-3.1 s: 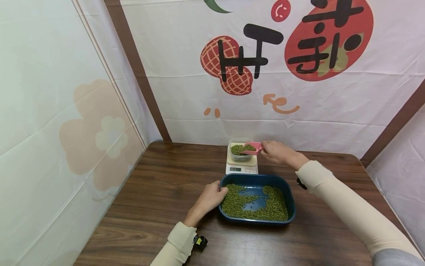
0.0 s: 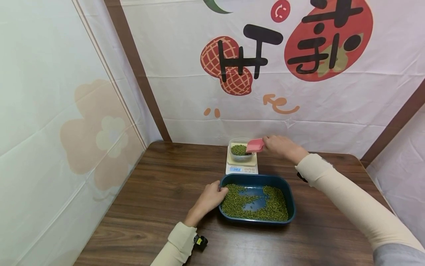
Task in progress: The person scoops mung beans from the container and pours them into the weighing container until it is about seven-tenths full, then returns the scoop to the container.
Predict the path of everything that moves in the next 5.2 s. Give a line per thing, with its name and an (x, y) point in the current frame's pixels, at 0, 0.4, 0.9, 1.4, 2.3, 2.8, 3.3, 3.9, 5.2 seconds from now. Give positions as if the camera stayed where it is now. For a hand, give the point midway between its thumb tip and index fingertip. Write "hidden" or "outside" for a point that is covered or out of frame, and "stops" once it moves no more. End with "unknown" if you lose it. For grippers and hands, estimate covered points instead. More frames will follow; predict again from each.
pink plastic scoop: (256, 146) (255, 147) (257, 153) (256, 163) (260, 181) (264, 192) (268, 198) (273, 204) (274, 206)
right hand: (255, 146) (256, 149) (260, 157) (261, 166) (265, 183) (268, 193) (271, 197) (273, 201) (273, 205)

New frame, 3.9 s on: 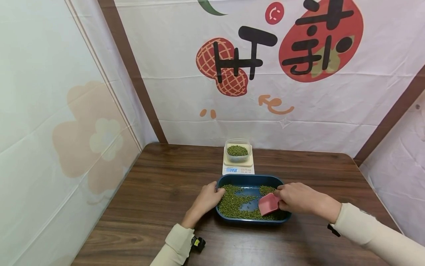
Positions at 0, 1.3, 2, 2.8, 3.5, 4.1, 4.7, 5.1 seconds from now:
pink plastic scoop: (269, 203) (270, 205) (260, 208) (252, 206) (244, 204) (240, 203) (235, 203) (233, 204)
right hand: (269, 201) (270, 204) (262, 208) (254, 207) (245, 205) (241, 203) (234, 203) (233, 204)

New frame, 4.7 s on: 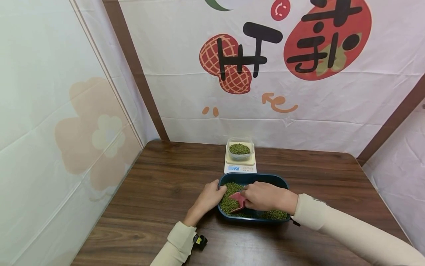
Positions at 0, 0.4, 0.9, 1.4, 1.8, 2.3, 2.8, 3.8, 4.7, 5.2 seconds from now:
pink plastic scoop: (238, 202) (236, 203) (234, 203) (234, 203) (236, 201) (238, 200) (240, 196) (241, 188) (243, 176) (245, 167)
right hand: (236, 202) (235, 203) (236, 203) (237, 203) (239, 202) (242, 200) (245, 198) (247, 189) (249, 178) (250, 171)

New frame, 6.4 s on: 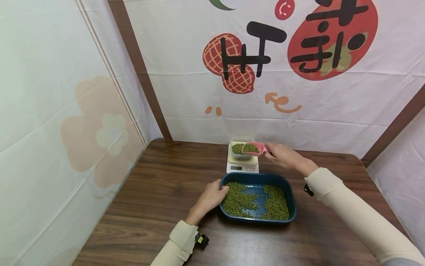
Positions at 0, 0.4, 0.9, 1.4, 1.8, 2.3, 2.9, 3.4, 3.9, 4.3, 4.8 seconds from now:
pink plastic scoop: (254, 149) (256, 146) (255, 144) (254, 144) (255, 144) (255, 143) (256, 144) (258, 143) (258, 144) (260, 146) (261, 155)
right hand: (257, 154) (258, 150) (257, 147) (255, 146) (256, 146) (257, 146) (257, 146) (259, 145) (259, 145) (261, 148) (265, 158)

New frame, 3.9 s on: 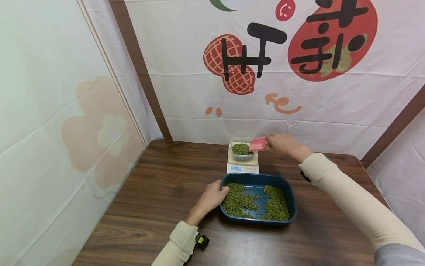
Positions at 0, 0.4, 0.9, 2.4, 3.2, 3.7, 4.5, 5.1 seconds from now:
pink plastic scoop: (258, 144) (260, 146) (262, 156) (280, 190) (283, 195) (276, 196) (266, 195) (260, 195)
right hand: (259, 146) (261, 148) (265, 159) (277, 186) (279, 193) (272, 191) (264, 194) (259, 194)

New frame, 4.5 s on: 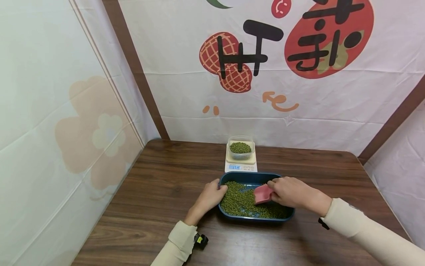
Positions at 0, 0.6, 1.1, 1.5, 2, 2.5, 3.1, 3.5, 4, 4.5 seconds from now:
pink plastic scoop: (264, 194) (258, 194) (252, 194) (249, 193) (245, 193) (240, 196) (235, 203) stops
right hand: (262, 193) (257, 193) (252, 193) (249, 191) (245, 190) (237, 192) (236, 201) stops

